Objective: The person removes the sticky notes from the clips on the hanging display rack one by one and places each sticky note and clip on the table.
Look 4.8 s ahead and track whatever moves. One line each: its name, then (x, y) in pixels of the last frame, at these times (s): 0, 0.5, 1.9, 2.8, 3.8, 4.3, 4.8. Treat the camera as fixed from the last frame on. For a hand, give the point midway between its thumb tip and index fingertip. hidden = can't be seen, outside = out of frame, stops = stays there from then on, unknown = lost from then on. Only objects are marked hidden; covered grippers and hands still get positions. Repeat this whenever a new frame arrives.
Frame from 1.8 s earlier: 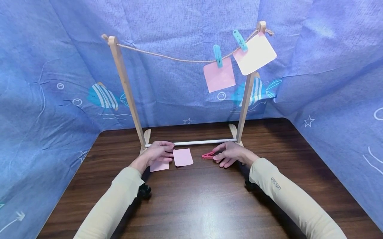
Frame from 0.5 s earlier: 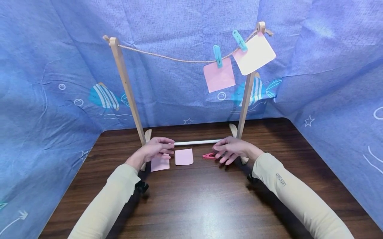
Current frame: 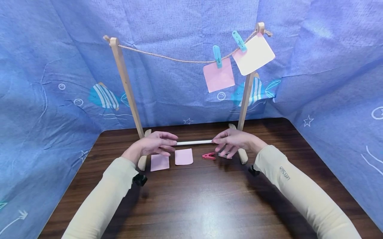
left hand: (175, 141) (179, 133) (191, 85) (206, 76) (214, 84) (209, 81) (209, 82)
right hand: (214, 143) (213, 135) (224, 52) (228, 42) (224, 46) (220, 53) (225, 54)

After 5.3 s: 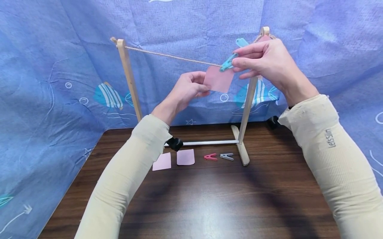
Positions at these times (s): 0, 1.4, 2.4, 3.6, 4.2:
pink sticky note: (218, 79) (221, 82) (221, 83) (198, 102) (179, 132)
light blue clip: (229, 63) (228, 65) (229, 61) (232, 83) (234, 124)
left hand: (213, 82) (215, 85) (214, 84) (190, 100) (174, 131)
right hand: (235, 57) (237, 58) (239, 53) (244, 80) (242, 122)

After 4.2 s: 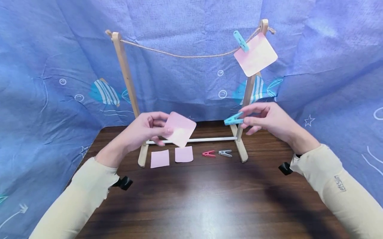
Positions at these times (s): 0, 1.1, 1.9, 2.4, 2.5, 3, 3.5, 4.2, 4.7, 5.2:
pink sticky note: (179, 129) (157, 172) (159, 177) stops
light blue clip: (234, 119) (232, 155) (229, 161) stops
left hand: (173, 128) (155, 167) (153, 169) (153, 166) (152, 165) (151, 164) (152, 165) (153, 163) (161, 159) (175, 146)
right hand: (242, 118) (238, 154) (234, 161) (234, 160) (234, 159) (235, 159) (236, 156) (236, 155) (233, 143) (228, 127)

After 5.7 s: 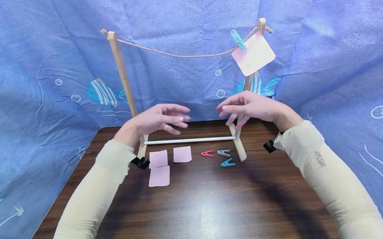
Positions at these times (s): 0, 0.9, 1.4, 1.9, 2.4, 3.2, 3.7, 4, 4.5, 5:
pink sticky note: (253, 54) (253, 54) (253, 54) (253, 54) (253, 54) (241, 62) (239, 64) (239, 65) (235, 64) (236, 67)
light blue clip: (238, 40) (238, 40) (238, 40) (238, 40) (238, 40) (240, 40) (241, 43) (244, 45) (247, 47) (247, 49)
left hand: (185, 116) (206, 85) (217, 76) (227, 72) (235, 64) (234, 65) (231, 66) (231, 66) (228, 65) (229, 68)
right hand: (221, 110) (239, 46) (254, 31) (258, 30) (253, 37) (248, 31) (241, 35) (245, 42) (254, 46) (255, 48)

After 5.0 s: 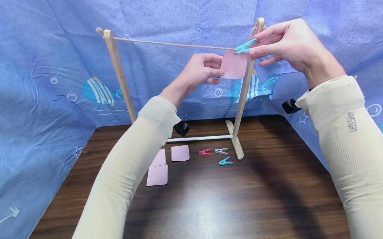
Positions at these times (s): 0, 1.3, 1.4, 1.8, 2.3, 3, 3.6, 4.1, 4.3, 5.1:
pink sticky note: (234, 65) (235, 66) (235, 66) (233, 68) (221, 79) (189, 108) (178, 129) (177, 136) (176, 138) (179, 156)
light blue clip: (245, 47) (245, 47) (244, 47) (245, 49) (242, 62) (233, 91) (222, 121) (220, 128) (218, 130) (210, 150)
left hand: (227, 67) (225, 66) (225, 66) (223, 67) (212, 78) (180, 107) (168, 128) (167, 137) (167, 140) (171, 157)
right hand: (253, 46) (256, 42) (256, 43) (257, 45) (254, 60) (242, 92) (229, 123) (227, 131) (225, 133) (216, 151)

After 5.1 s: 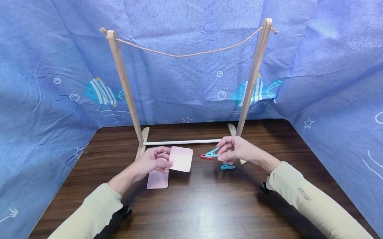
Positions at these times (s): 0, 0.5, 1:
pink sticky note: (181, 159) (183, 173) (183, 175)
light blue clip: (212, 153) (210, 166) (210, 168)
left hand: (172, 160) (176, 174) (175, 176)
right hand: (219, 155) (214, 169) (214, 170)

